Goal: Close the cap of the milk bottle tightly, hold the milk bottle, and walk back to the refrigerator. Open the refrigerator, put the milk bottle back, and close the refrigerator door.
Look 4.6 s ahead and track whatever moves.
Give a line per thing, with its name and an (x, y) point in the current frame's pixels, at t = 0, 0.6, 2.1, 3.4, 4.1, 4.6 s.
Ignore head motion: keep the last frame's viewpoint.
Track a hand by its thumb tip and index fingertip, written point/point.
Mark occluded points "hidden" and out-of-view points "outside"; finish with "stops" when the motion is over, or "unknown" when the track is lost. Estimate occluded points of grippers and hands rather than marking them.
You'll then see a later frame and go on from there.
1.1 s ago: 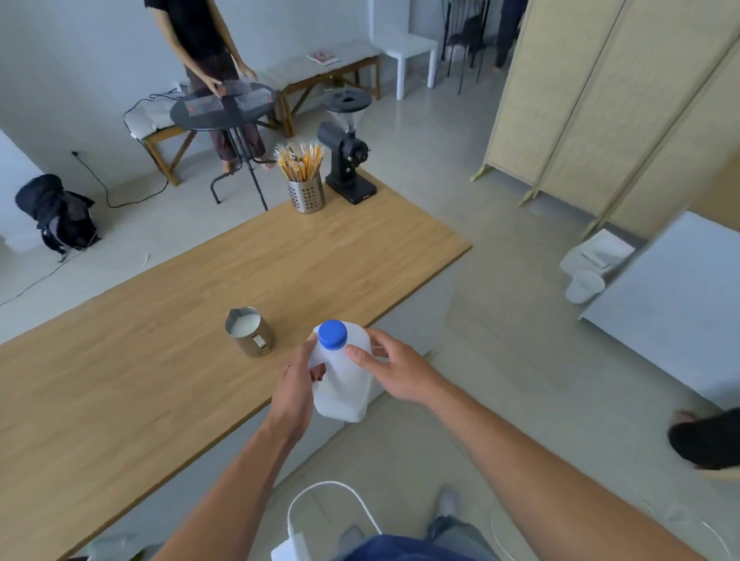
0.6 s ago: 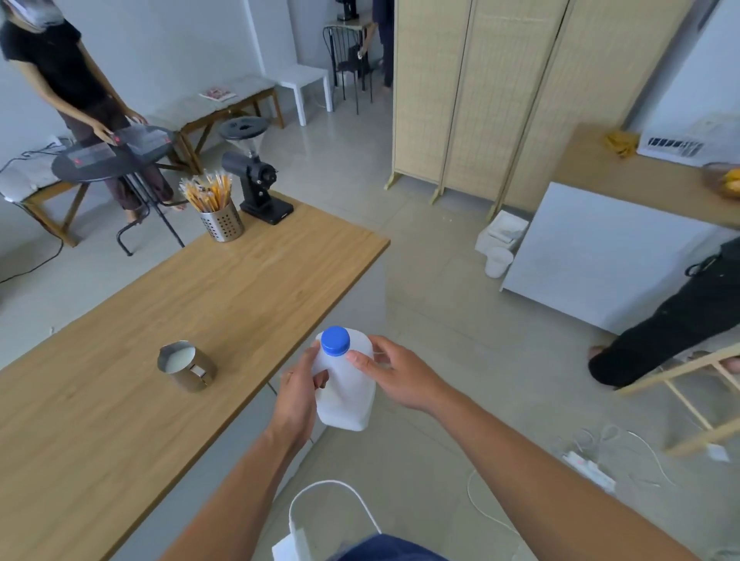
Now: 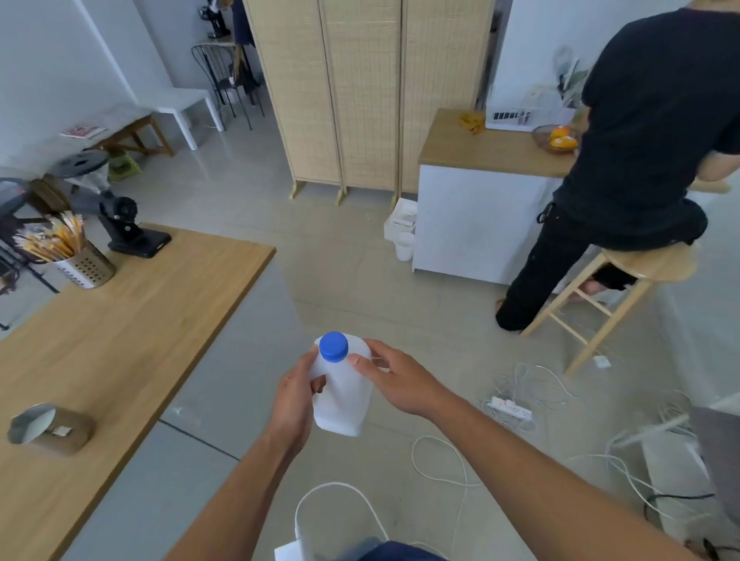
white milk bottle with blue cap: (341, 386) (486, 384) outside outside outside outside
left hand: (315, 352)/(341, 357) (472, 341)/(495, 359) outside outside outside outside
right hand: (353, 354)/(352, 346) (517, 364)/(514, 355) unknown

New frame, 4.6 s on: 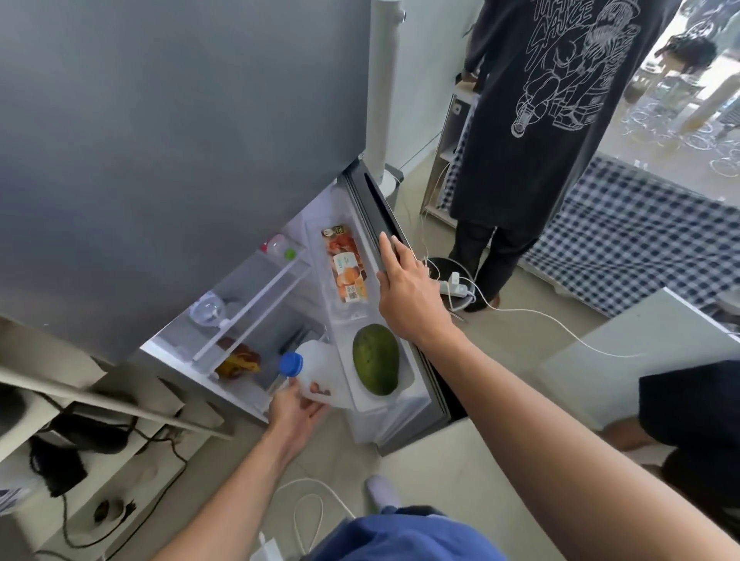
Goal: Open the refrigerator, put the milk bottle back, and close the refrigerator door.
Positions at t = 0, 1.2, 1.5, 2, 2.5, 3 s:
grey lower refrigerator door: (387, 324) (352, 328) (317, 320) (298, 331) (290, 331) (294, 339)
left hand: (300, 384)/(320, 380) (272, 381)/(284, 373) (231, 382)/(244, 356) (267, 386)/(221, 347) (219, 357)/(164, 329) (209, 360)/(164, 325)
right hand: (381, 274)/(386, 234) (334, 266)/(355, 226) (287, 272)/(329, 231) (247, 270)/(297, 229) (271, 302)/(263, 247) (267, 307)/(260, 247)

